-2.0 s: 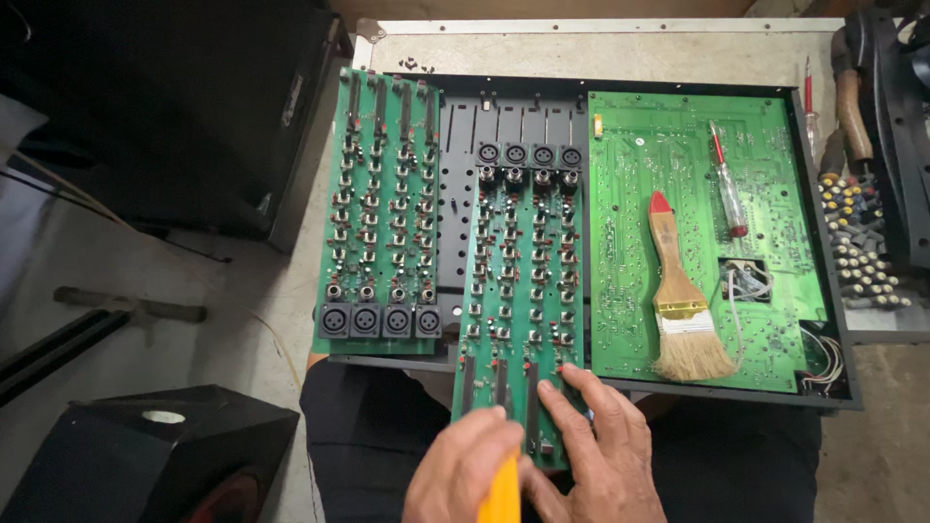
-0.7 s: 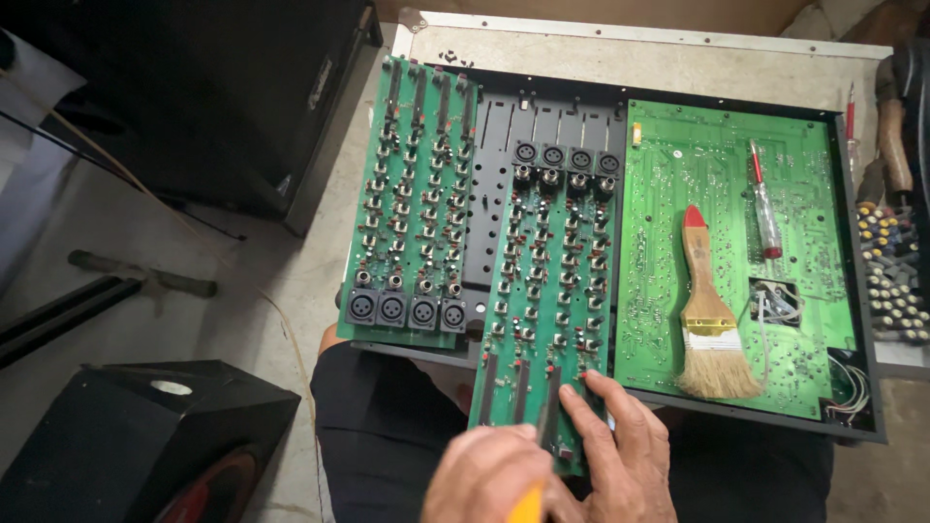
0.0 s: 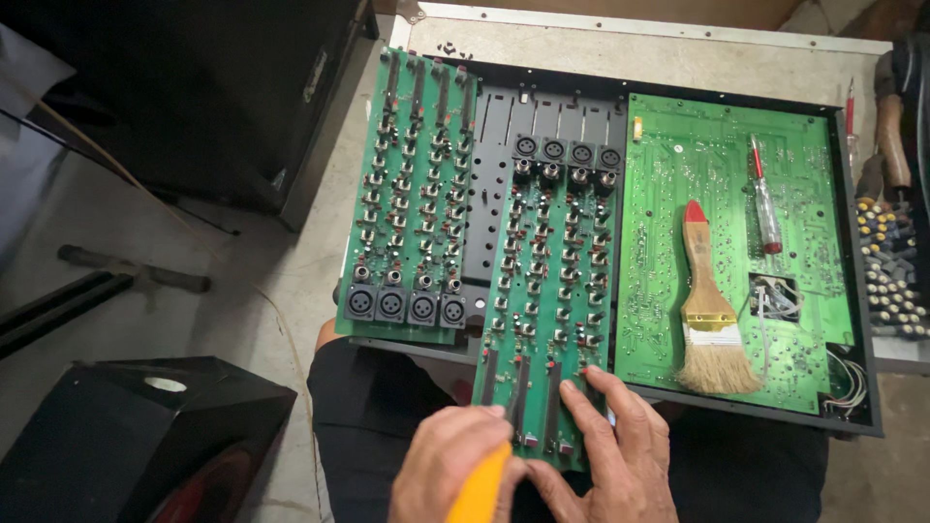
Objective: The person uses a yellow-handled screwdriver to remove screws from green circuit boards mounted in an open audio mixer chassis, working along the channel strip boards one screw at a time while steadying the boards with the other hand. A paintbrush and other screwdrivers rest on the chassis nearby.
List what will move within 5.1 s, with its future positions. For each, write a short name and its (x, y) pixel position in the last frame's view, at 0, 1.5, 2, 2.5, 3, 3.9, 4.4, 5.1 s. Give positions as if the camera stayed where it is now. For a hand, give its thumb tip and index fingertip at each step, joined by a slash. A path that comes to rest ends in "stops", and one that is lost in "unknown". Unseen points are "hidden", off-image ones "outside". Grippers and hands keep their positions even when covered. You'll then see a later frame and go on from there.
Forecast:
yellow-handled screwdriver: (484, 482) (538, 498) (507, 486) (451, 452) (448, 448) (465, 414) (437, 407) (423, 415)
left hand: (525, 450)/(497, 423) (545, 466)/(539, 441) (537, 451)/(520, 426) (494, 423)/(474, 396) (494, 423)/(473, 397) (501, 417)/(491, 385) (476, 407)/(467, 378) (468, 408)/(458, 376)

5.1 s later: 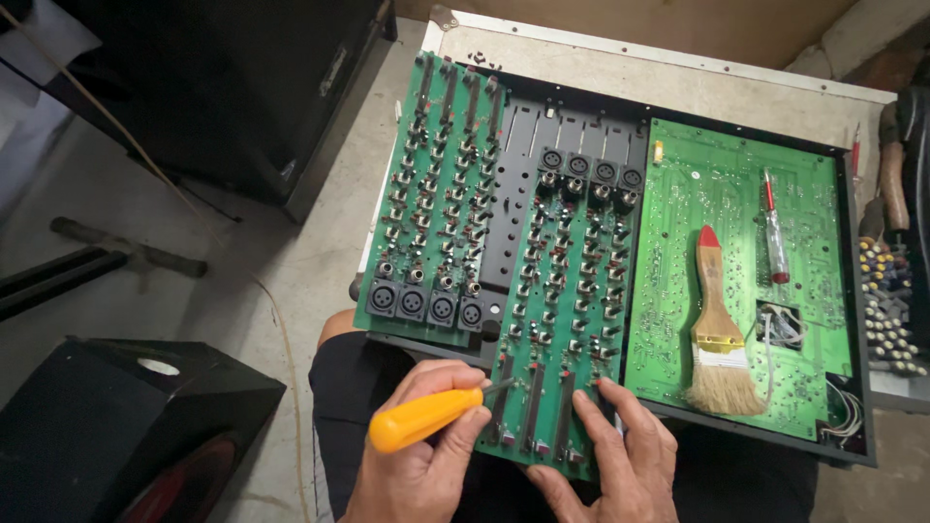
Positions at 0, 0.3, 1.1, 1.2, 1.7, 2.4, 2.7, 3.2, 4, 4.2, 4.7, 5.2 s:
yellow-handled screwdriver: (439, 414) (455, 433) (532, 494) (532, 494) (531, 503) (553, 508) (538, 510) (543, 504) (444, 464) (453, 466) (469, 449) (474, 375)
left hand: (483, 410)/(475, 378) (499, 421)/(486, 389) (535, 451)/(535, 435) (533, 459)/(531, 438) (538, 464)/(534, 447) (549, 466)/(550, 446) (539, 464)/(536, 454) (547, 457)/(542, 443) (491, 433)/(473, 406) (496, 434)/(480, 407) (510, 431)/(501, 393) (512, 391)/(508, 364)
right hand: (535, 474)/(583, 397) (535, 471)/(583, 397) (545, 468)/(584, 398) (543, 466)/(582, 397) (538, 465)/(582, 396) (548, 460)/(583, 399) (543, 464)/(584, 399) (546, 463)/(582, 397) (534, 473)/(582, 396) stops

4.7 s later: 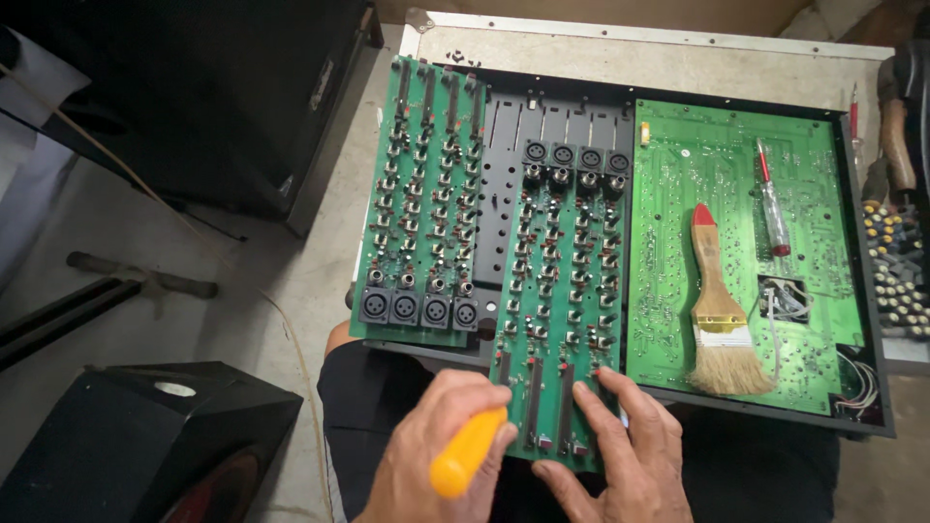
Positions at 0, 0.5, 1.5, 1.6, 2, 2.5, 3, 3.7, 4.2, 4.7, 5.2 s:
yellow-handled screwdriver: (471, 449) (469, 376) (458, 397) (469, 394) (452, 416) (455, 413) (478, 397) (470, 393) (493, 389) (438, 440) (568, 517)
left hand: (511, 428)/(499, 392) (508, 388)/(503, 361) (499, 403)/(489, 368) (508, 404)/(499, 371) (496, 412)/(488, 377) (498, 412)/(491, 374) (510, 408)/(503, 370) (507, 402)/(497, 367) (519, 402)/(509, 365) (485, 422)/(472, 391) (554, 454)/(558, 443)

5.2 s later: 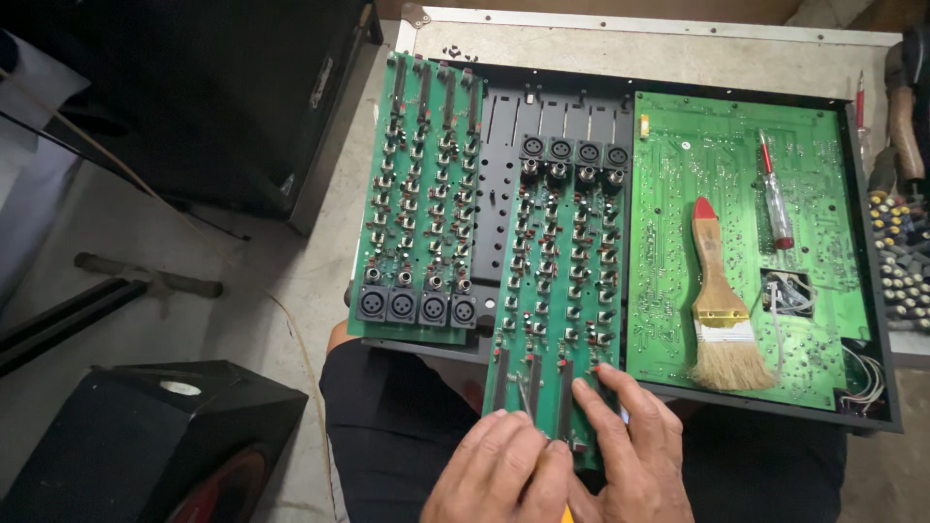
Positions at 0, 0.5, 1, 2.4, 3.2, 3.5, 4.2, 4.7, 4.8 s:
yellow-handled screwdriver: (567, 514) (574, 498) (566, 499) (534, 494) (530, 497) (529, 493) (530, 498) (532, 490) (534, 491)
left hand: (553, 451)/(556, 440) (555, 451)/(556, 420) (555, 458)/(553, 429) (540, 459)/(533, 437) (537, 452)/(530, 441) (537, 450)/(530, 438) (541, 462)/(531, 445) (542, 454)/(533, 436) (542, 455)/(532, 434)

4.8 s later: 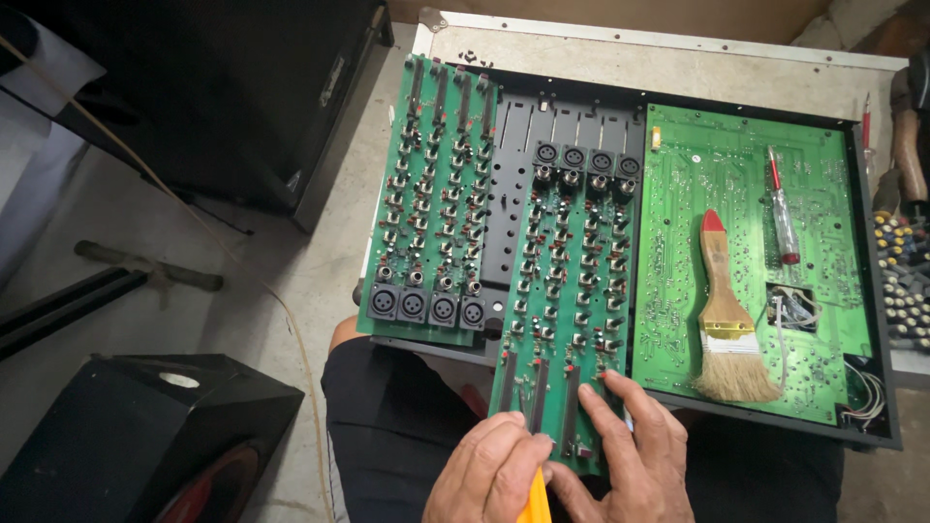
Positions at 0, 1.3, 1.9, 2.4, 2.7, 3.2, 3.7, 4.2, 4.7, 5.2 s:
yellow-handled screwdriver: (538, 494) (528, 489) (460, 476) (502, 488) (522, 491) (532, 498) (459, 479) (479, 482) (542, 511) (484, 481)
left hand: (546, 459)/(538, 438) (545, 450)/(530, 434) (508, 443)/(486, 417) (539, 462)/(514, 432) (550, 468)/(531, 442) (554, 470)/(540, 444) (508, 448)/(486, 418) (525, 454)/(506, 424) (551, 475)/(543, 456) (526, 451)/(509, 419)

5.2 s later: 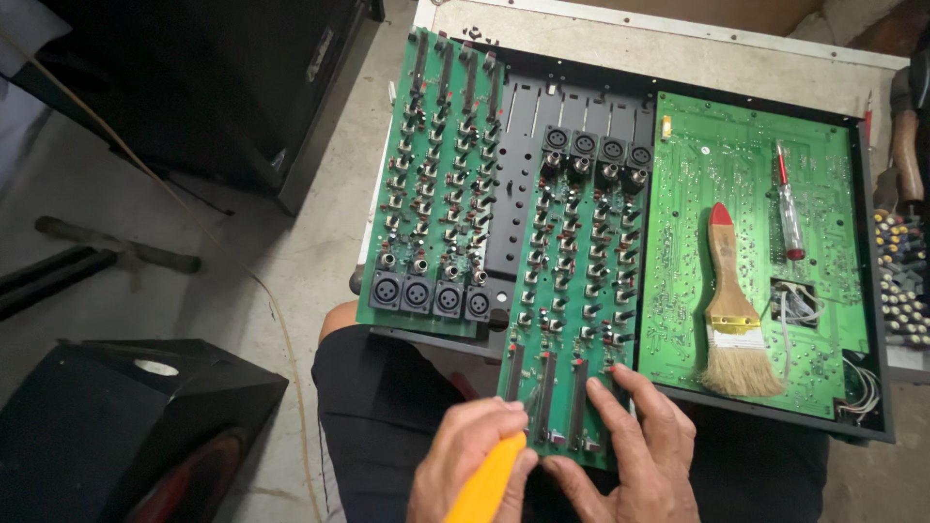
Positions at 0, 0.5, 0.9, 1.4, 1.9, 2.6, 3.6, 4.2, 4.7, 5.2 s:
yellow-handled screwdriver: (490, 477) (465, 457) (538, 494) (518, 485) (486, 477) (571, 502) (432, 420) (442, 421) (489, 389) (513, 379)
left hand: (532, 445)/(516, 413) (513, 433)/(501, 404) (556, 461)/(547, 435) (552, 462)/(538, 425) (533, 445)/(515, 414) (567, 459)/(564, 440) (480, 404)/(464, 372) (492, 423)/(480, 383) (524, 419)/(521, 356) (539, 418)/(532, 371)

